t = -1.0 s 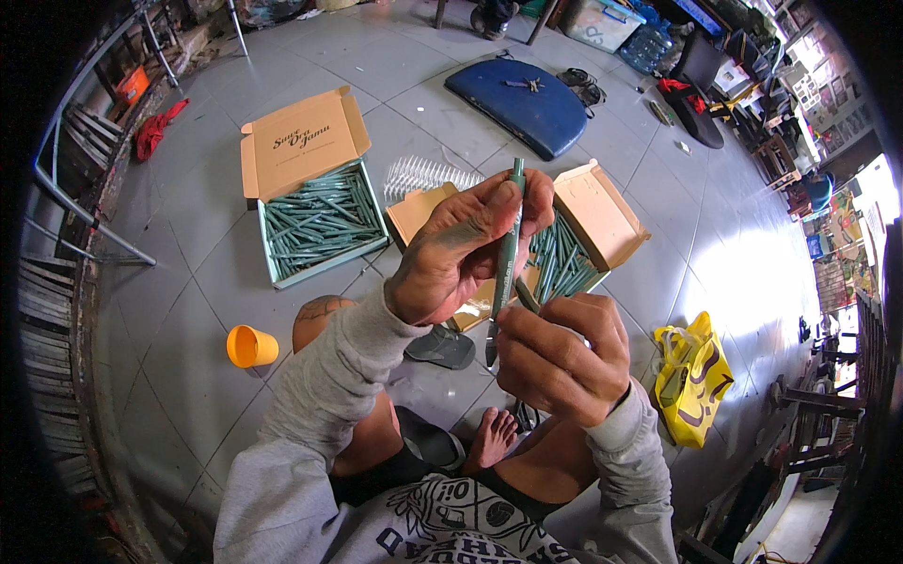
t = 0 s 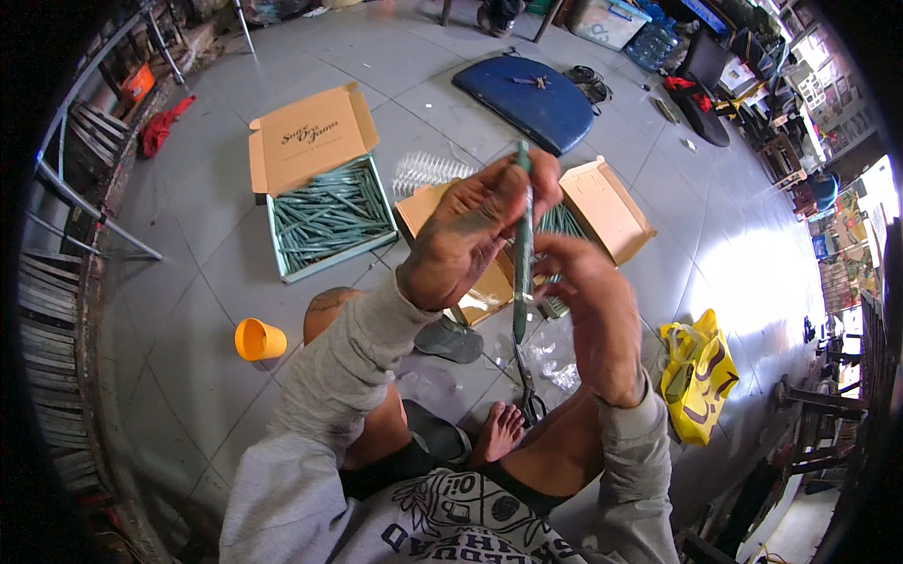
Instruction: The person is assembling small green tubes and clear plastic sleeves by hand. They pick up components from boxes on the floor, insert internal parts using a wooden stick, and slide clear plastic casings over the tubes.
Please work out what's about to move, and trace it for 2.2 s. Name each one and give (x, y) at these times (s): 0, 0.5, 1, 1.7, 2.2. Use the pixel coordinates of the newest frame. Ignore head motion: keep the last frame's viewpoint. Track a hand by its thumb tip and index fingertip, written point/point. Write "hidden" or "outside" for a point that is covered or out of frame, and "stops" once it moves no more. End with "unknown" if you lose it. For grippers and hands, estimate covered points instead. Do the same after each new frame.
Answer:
green pen-like tube with white lettering: (522, 243) (499, 210) (485, 212) (479, 208) (513, 239)
left hand: (512, 174)/(545, 185) (472, 132)/(498, 134) (460, 125)/(495, 130) (456, 122)/(493, 126) (509, 170)/(548, 184)
right hand: (558, 270)/(543, 249) (511, 342)/(490, 335) (524, 354)/(523, 349) (513, 389)/(518, 376) (511, 258)/(502, 275)

